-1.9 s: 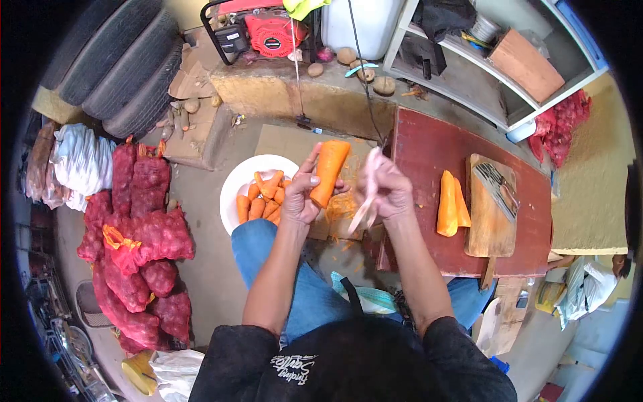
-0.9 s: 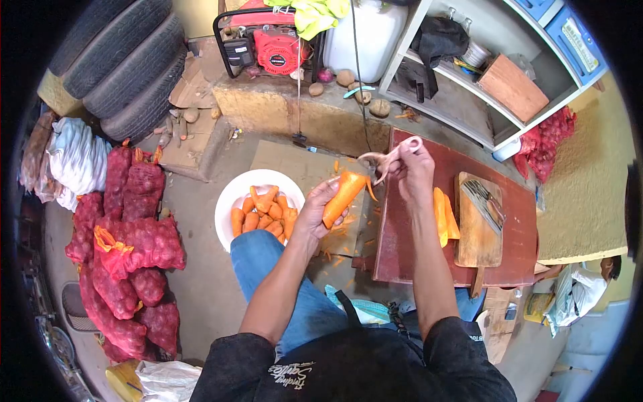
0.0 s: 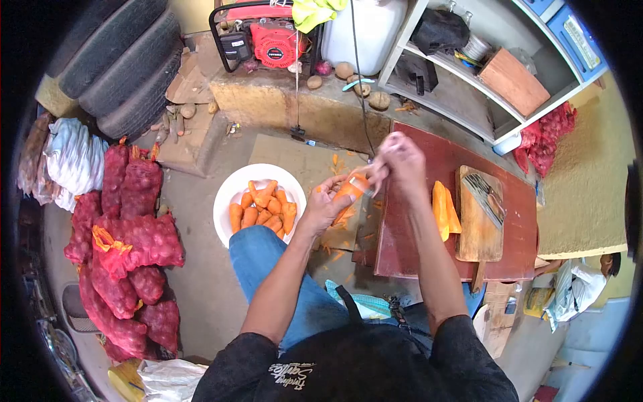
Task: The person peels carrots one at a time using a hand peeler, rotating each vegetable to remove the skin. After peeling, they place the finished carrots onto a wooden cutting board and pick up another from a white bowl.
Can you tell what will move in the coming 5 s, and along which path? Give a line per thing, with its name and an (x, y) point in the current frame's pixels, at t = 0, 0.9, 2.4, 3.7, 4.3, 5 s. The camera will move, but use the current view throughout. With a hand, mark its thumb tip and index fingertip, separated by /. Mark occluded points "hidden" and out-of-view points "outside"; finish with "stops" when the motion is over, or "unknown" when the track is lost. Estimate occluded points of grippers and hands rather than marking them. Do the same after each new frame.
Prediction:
large orange carrot: (349, 193) (344, 191) (344, 194) (340, 188) stops
pink hand peeler: (376, 167) (369, 168) (376, 165) (357, 189) (357, 188) (387, 169)
left hand: (354, 196)/(348, 178) (336, 177)/(350, 178) (337, 178)/(354, 187) (331, 173)/(348, 179) stops
right hand: (384, 146)/(385, 148) (383, 151)/(382, 153) (388, 146)/(386, 149) (369, 173)/(369, 175) (363, 174)/(362, 172) (404, 155)/(402, 159)

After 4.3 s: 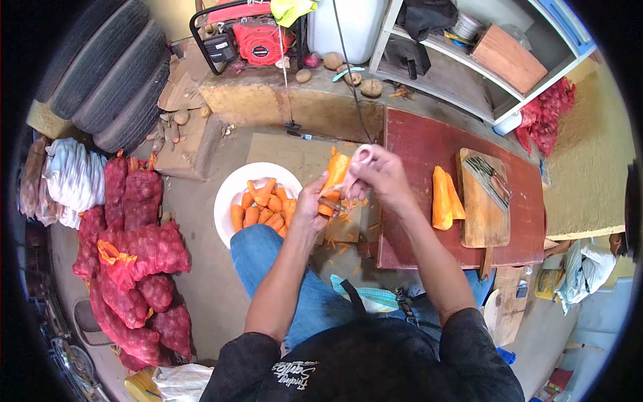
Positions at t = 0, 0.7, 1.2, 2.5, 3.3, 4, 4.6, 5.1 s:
pink hand peeler: (349, 180) (380, 158) (380, 161) (359, 160) (384, 141) (379, 137) (347, 193) (387, 147)
right hand: (354, 165)/(354, 163) (397, 142)/(395, 146) (392, 149)/(392, 153) (368, 143)/(370, 142) (395, 127)/(400, 128) (393, 119)/(398, 120) (354, 180)/(359, 172) (400, 132)/(407, 130)

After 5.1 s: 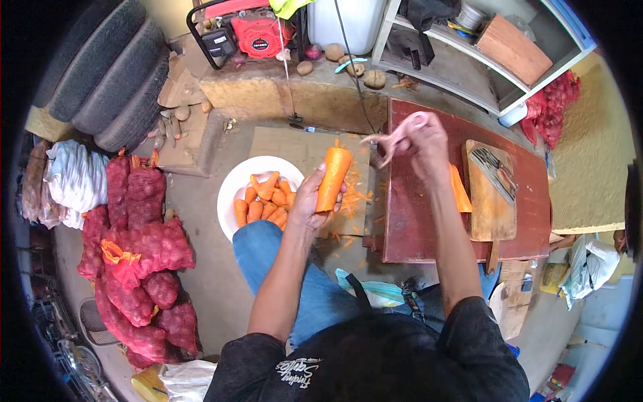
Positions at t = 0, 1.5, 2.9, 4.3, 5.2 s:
large orange carrot: (333, 179) (333, 172) (328, 166) (340, 187) (334, 182)
pink hand peeler: (392, 139) (346, 185) (380, 174) (364, 143) (366, 154)
left hand: (320, 163)/(340, 169) (324, 158)/(338, 160) (331, 170)/(331, 150) (344, 203)/(349, 181) (329, 191)/(352, 174)
right hand: (405, 124)/(412, 122) (358, 162)/(365, 157) (395, 153)/(396, 153) (372, 119)/(377, 117) (377, 133)/(382, 133)

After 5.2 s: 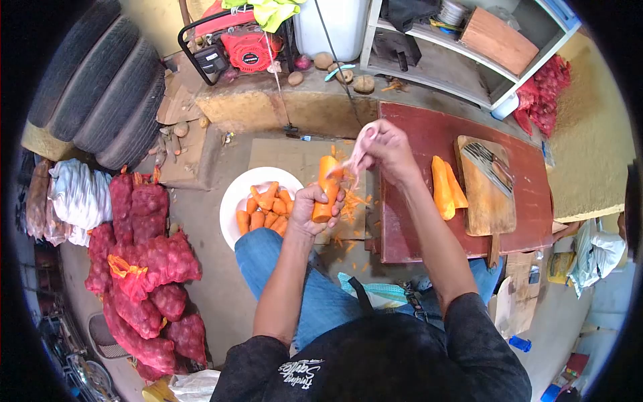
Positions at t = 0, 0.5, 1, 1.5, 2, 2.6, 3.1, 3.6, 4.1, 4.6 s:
large orange carrot: (327, 187) (322, 183) (327, 182) (323, 181) (333, 182) (326, 181) (327, 180) (332, 182) (344, 194) (328, 185)
pink hand peeler: (355, 158) (370, 148) (360, 148) (356, 153) (363, 153) (361, 148) (356, 155) (369, 146) (378, 163) (362, 207)
left hand: (322, 196)/(344, 178) (328, 187)/(335, 175) (337, 196)/(338, 182) (326, 194)/(335, 176) (341, 195)/(340, 182) (329, 190)/(337, 179) (329, 188)/(331, 188) (326, 186)/(347, 183) (347, 208)/(345, 196) (305, 163)/(313, 165)
right hand: (364, 136)/(369, 136) (384, 129)/(387, 130) (376, 127)/(382, 128) (370, 134)/(373, 136) (375, 133)/(379, 134) (372, 129)/(375, 129) (366, 137)/(369, 135) (382, 129)/(385, 131) (370, 134)/(367, 136) (367, 177)/(362, 181)

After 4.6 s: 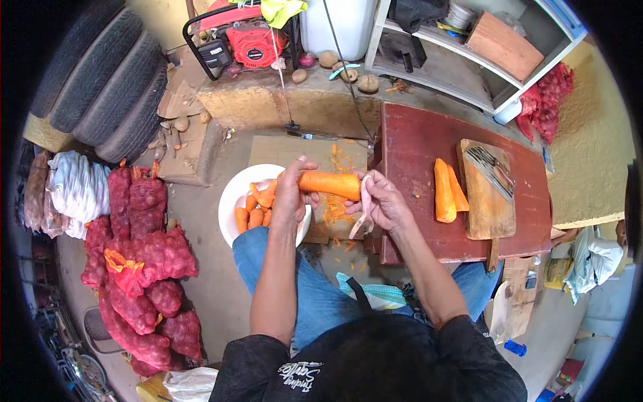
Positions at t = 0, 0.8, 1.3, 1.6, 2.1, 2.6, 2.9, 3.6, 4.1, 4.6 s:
pink hand peeler: (365, 208) (382, 163) (363, 145) (363, 150) (365, 149) (352, 152) (360, 152) (383, 141) (359, 163) (374, 149)
left hand: (308, 161)/(316, 164) (334, 205)/(335, 168) (335, 207)/(341, 173) (326, 203)/(339, 177) (321, 194)/(337, 178) (322, 195)/(336, 180) (338, 204)/(342, 175) (334, 204)/(328, 176) stops
right hand: (370, 178)/(365, 181) (412, 142)/(407, 146) (384, 112)/(374, 129) (383, 117)/(374, 136) (381, 122)/(377, 130) (368, 120)/(368, 126) (376, 120)/(372, 130) (403, 118)/(394, 128) (379, 133)/(370, 149) (387, 123)/(384, 128)

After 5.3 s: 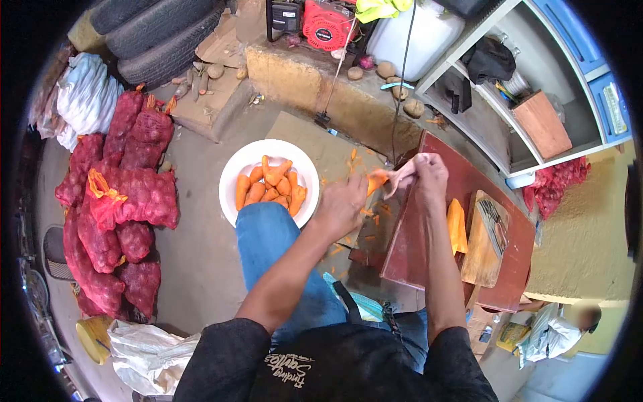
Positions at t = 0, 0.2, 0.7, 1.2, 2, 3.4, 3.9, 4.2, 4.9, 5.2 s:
pink hand peeler: (398, 175) (411, 171) (413, 166) (410, 159) (414, 164) (417, 167) (400, 182) (411, 172) (407, 186) (419, 171)
left hand: (352, 208)/(360, 188) (351, 208)/(359, 188) (354, 210)/(361, 191) (353, 210)/(362, 189) (360, 210)/(365, 188) (371, 207)/(372, 197) (359, 189)/(363, 190) (354, 184)/(361, 187) (360, 177)/(364, 169) (350, 168)/(361, 173)
right hand: (427, 153)/(416, 161) (434, 152)/(428, 156) (436, 147)/(432, 151) (429, 135)/(426, 142) (435, 150)/(430, 155) (440, 155)/(430, 160) (428, 166)/(420, 170) (440, 168)/(428, 169) (435, 173)/(427, 176) (447, 165)/(437, 166)

